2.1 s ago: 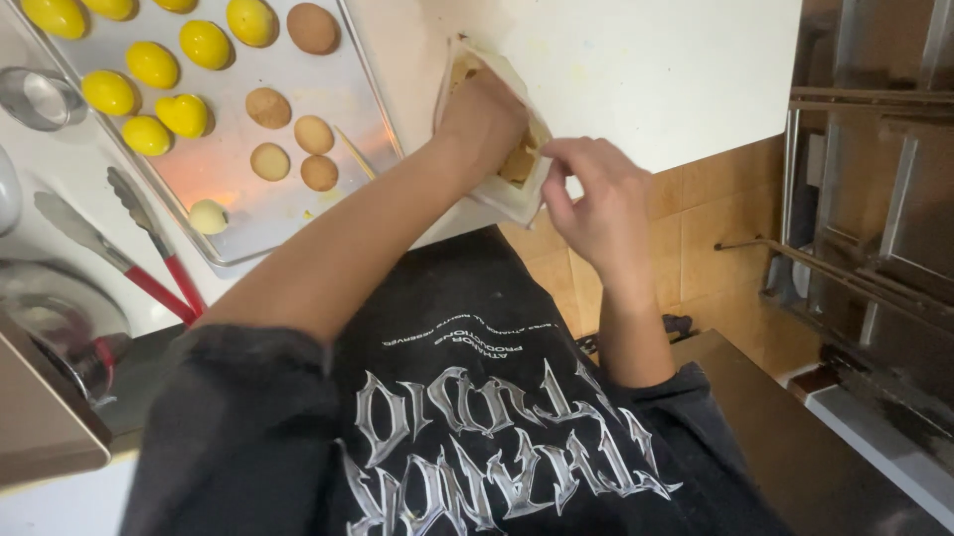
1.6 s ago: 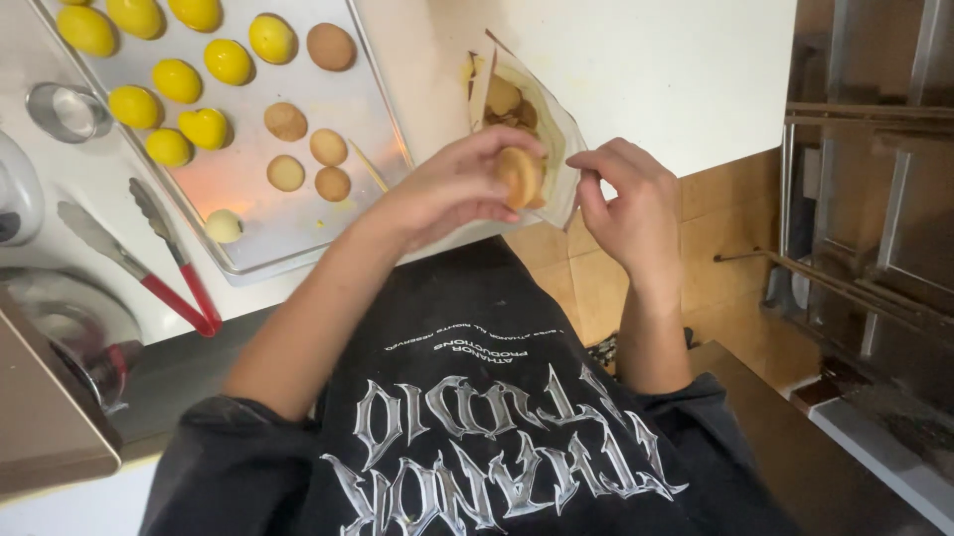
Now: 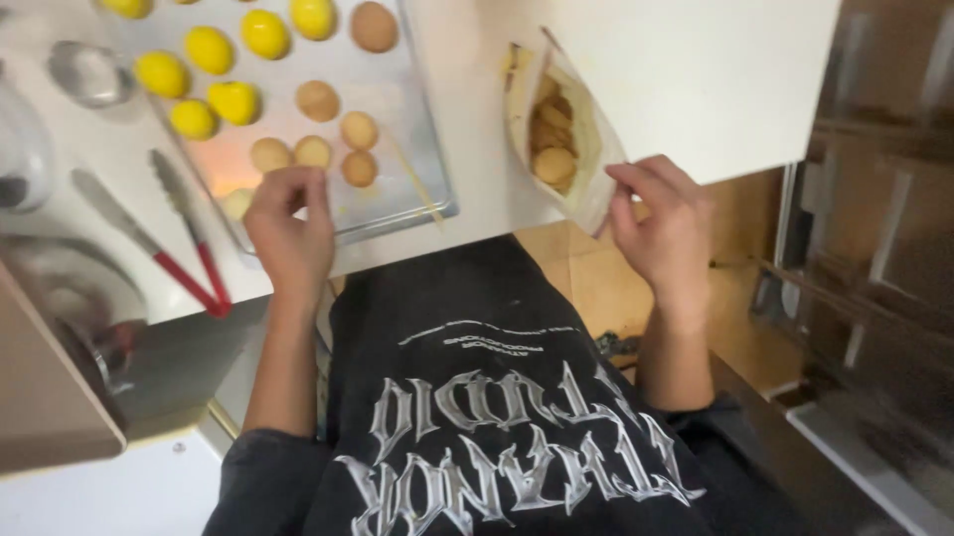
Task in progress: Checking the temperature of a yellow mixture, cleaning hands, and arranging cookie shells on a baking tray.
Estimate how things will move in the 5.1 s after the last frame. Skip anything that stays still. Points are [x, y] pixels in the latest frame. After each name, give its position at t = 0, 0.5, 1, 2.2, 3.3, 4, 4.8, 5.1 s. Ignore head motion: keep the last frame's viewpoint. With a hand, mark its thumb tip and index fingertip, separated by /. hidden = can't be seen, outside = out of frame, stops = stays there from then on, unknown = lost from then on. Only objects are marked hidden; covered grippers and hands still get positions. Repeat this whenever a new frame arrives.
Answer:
resealable cookie bag: [563, 131] [551, 136] [560, 143] [554, 150] [560, 148] [562, 148] [562, 142] [561, 140]
flower-shaped cookie: hidden hidden hidden hidden [546, 188] [270, 141] [288, 121] [293, 123]
left hand: [318, 175]/[314, 174] [547, 167]/[543, 145] [549, 97]/[549, 85] [517, 160]/[520, 153] [523, 200]/[536, 175] [261, 154]/[255, 145] [286, 142]/[275, 161] [291, 142]/[280, 162]
right hand: [619, 185]/[612, 168] [591, 211]/[584, 194] [604, 192]/[600, 175] [607, 217]/[606, 197] [615, 208]/[614, 186] [620, 199]/[612, 184] stops

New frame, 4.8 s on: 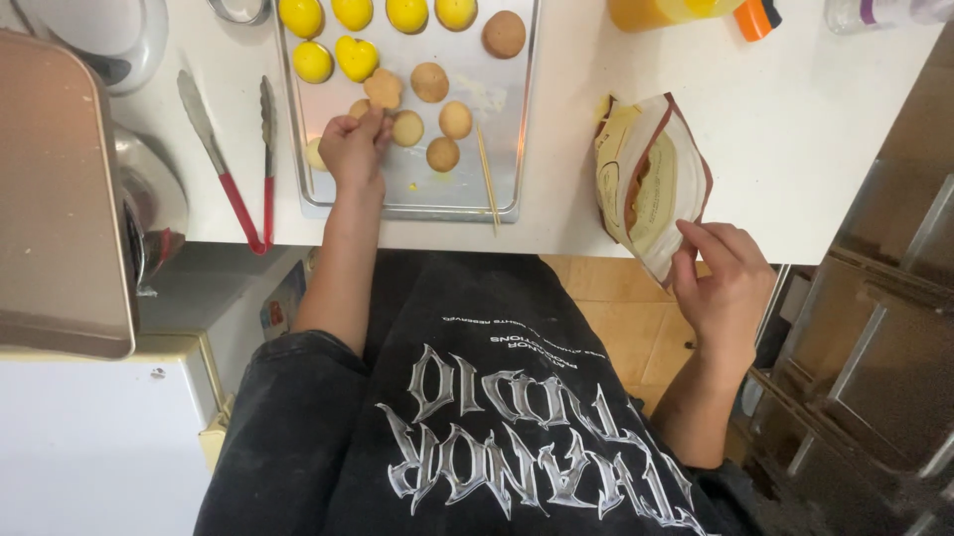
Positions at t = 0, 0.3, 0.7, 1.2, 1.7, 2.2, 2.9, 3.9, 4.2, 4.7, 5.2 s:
flower-shaped cookie: [383, 89] [390, 92] [647, 188] hidden hidden hidden hidden hidden hidden hidden hidden
round golden cookie: hidden hidden hidden hidden hidden [653, 200] [641, 200] [432, 161] [380, 169] [387, 164] [387, 164]
left hand: [375, 108]/[358, 122] [381, 109]/[365, 123] [603, 193]/[610, 181] [615, 212]/[615, 210] [638, 206]/[645, 195] [656, 206]/[670, 174] [630, 226]/[661, 176] [419, 167]/[421, 159] [367, 166]/[363, 161] [593, 233]/[625, 214] [607, 235]/[613, 208]
right hand: [686, 246]/[686, 225] [689, 241]/[688, 227] [673, 246]/[676, 225] [688, 247]/[695, 238] [688, 243]/[697, 236] [699, 242]/[701, 227] [692, 219]/[707, 209] [682, 219]/[689, 216] [694, 215]/[696, 203] [682, 229]/[706, 203] [686, 229]/[706, 209]

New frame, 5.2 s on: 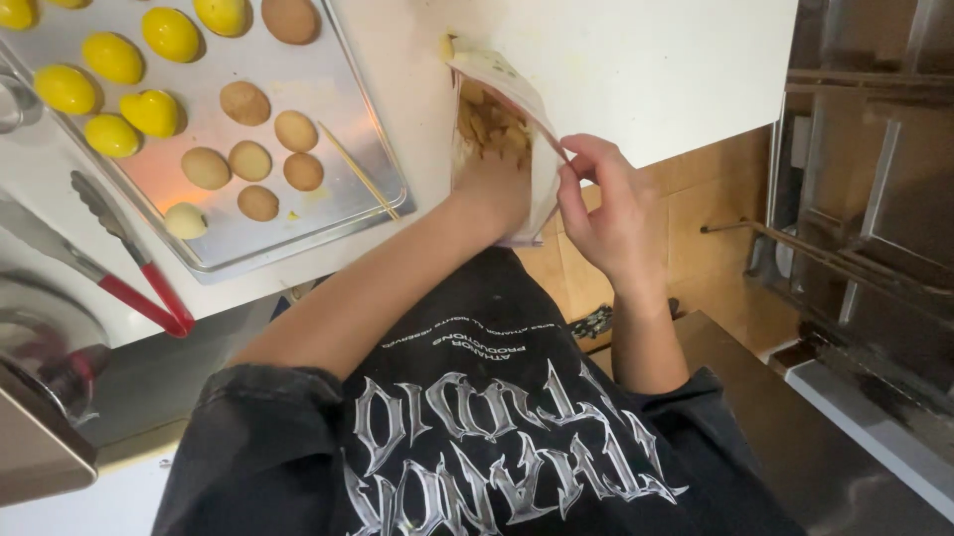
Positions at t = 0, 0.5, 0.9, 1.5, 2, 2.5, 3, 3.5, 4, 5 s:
resealable cookie bag: [507, 134] [502, 139] [512, 138] [510, 132] [504, 132] [513, 130] [520, 129] [518, 138] [527, 126] [495, 144]
round golden cookie: hidden hidden hidden [403, 211] [324, 212] [313, 187] stops
left hand: [518, 186]/[518, 152] [503, 129]/[502, 115] [513, 147]/[517, 134] [388, 237]/[389, 216] [315, 225]/[300, 229] [328, 217]/[319, 218] [524, 147]/[518, 104] [526, 106]/[535, 72] [522, 147]/[527, 137] [511, 143]/[499, 111]
right hand: [562, 168]/[569, 141] [555, 171]/[549, 148] [572, 163]/[570, 140] [581, 153]/[581, 127] [576, 153]/[577, 132] [577, 154]/[579, 123] [575, 161]/[570, 128] [586, 156]/[584, 122] [600, 141]/[601, 110] [559, 172]/[549, 144]

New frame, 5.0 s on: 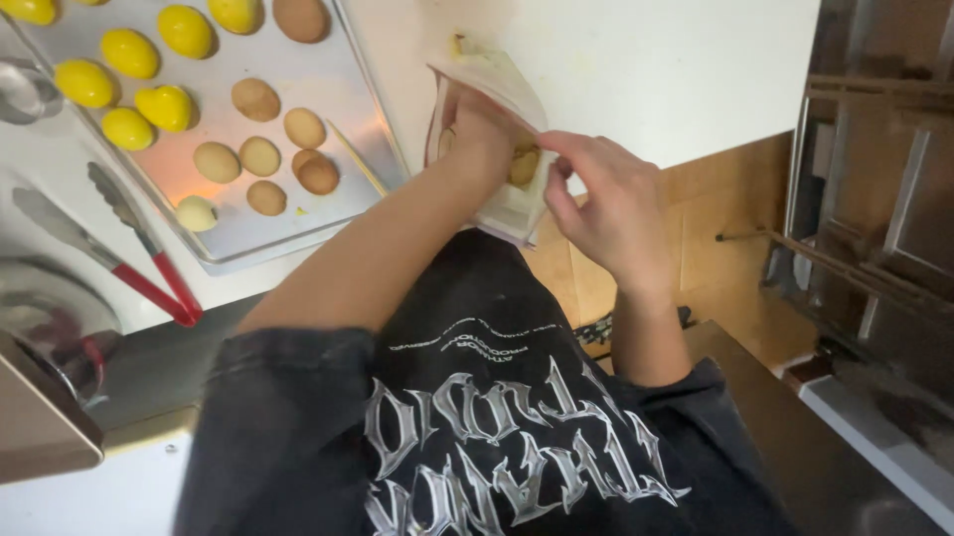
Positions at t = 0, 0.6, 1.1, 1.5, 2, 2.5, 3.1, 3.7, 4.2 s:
resealable cookie bag: [489, 137] [503, 146] [507, 131] [495, 141] [503, 142] stops
left hand: [514, 139]/[504, 105] [531, 110]/[526, 95] [519, 235]/[512, 225] [524, 151]/[517, 148] [507, 129]/[510, 113] [506, 153]/[514, 140] [510, 149]/[503, 130] [490, 152]/[489, 143] [517, 116]/[514, 91]
right hand: [554, 167]/[543, 138] [572, 163]/[564, 132] [574, 159]/[566, 131] [567, 162]/[557, 137] [576, 160]/[567, 139] [579, 158]/[571, 139] [586, 150]/[576, 130] [577, 151]/[571, 130] [585, 161]/[573, 145]

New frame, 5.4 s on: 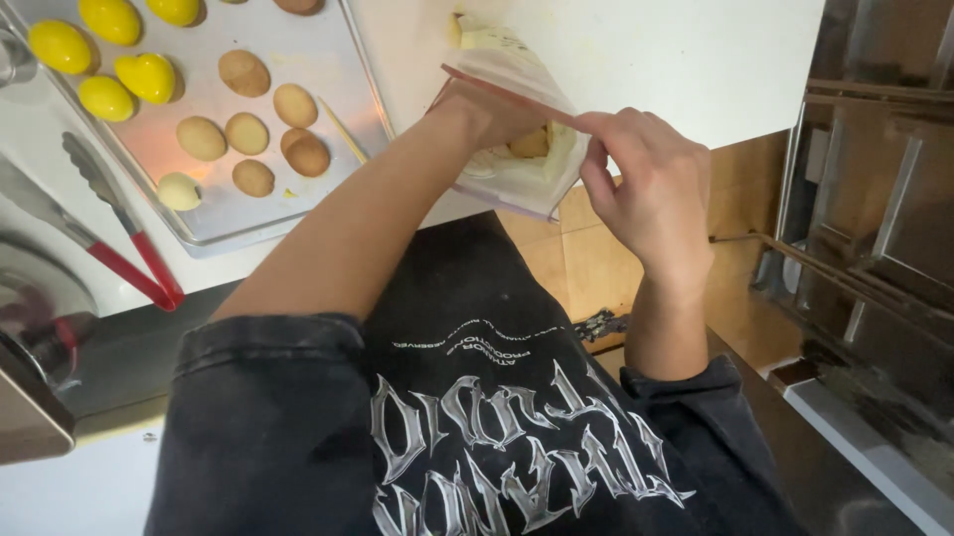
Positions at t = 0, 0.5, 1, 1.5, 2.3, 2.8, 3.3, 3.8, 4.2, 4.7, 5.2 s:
pale round cookie: hidden hidden hidden hidden [500, 136] [494, 114] hidden hidden hidden hidden hidden
left hand: [543, 122]/[545, 111] [519, 86]/[529, 60] [539, 90]/[545, 67] [505, 123]/[517, 104] [485, 116]/[504, 103] [496, 141]/[509, 81] [485, 128]/[485, 126] [493, 93]/[498, 82] [529, 57]/[536, 25] [538, 57]/[544, 25] [525, 97]/[533, 64]
right hand: [596, 147]/[581, 123] [592, 138]/[582, 125] [595, 133]/[585, 123] [609, 127]/[594, 115] [588, 141]/[577, 119] [587, 139]/[579, 117] [581, 143]/[567, 119] [572, 139]/[562, 120] [577, 139]/[566, 118] [581, 133]/[569, 113] [580, 130]/[568, 112]

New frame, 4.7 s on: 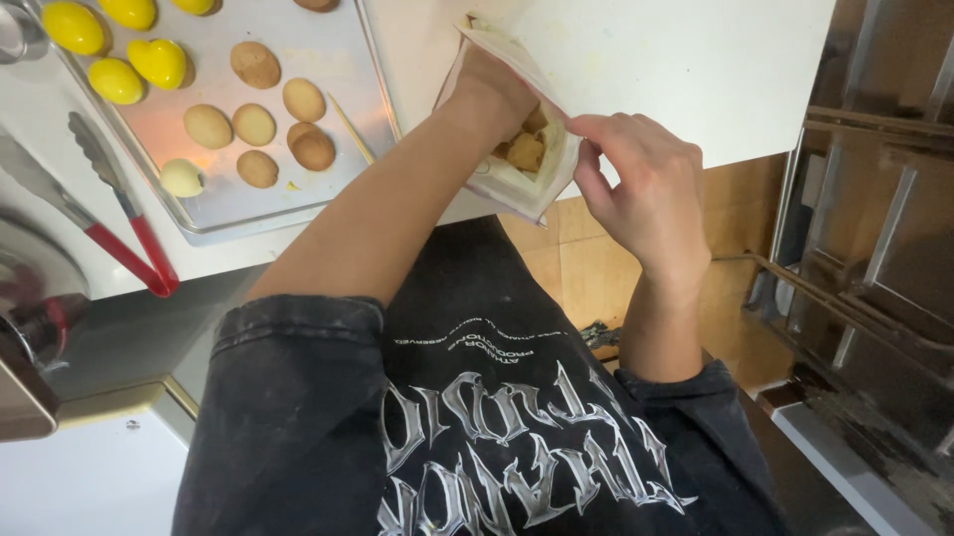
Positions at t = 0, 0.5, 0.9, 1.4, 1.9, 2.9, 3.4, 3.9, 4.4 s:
resealable cookie bag: [514, 119] [512, 119] [521, 114] [480, 123] stops
broken cookie half: hidden hidden hidden [536, 124] [462, 192] [434, 215] [414, 225] [342, 242] [331, 240]
broken cookie half: hidden hidden hidden [532, 165] [530, 195] [480, 219] [447, 228] [379, 233] [487, 168]
left hand: [547, 69]/[555, 38] [532, 106]/[542, 75] [537, 115]/[542, 104] [524, 142]/[528, 126] [453, 184]/[459, 179] [420, 211]/[440, 194] [415, 245]/[428, 211] [346, 256]/[354, 228] [348, 250]/[349, 229]
right hand: [588, 144]/[577, 124] [587, 141]/[576, 124] [595, 139]/[585, 119] [548, 165]/[571, 148] [557, 204]/[552, 187] [503, 227]/[496, 211] [466, 236]/[469, 211] [395, 241]/[393, 211] [504, 183]/[498, 169]

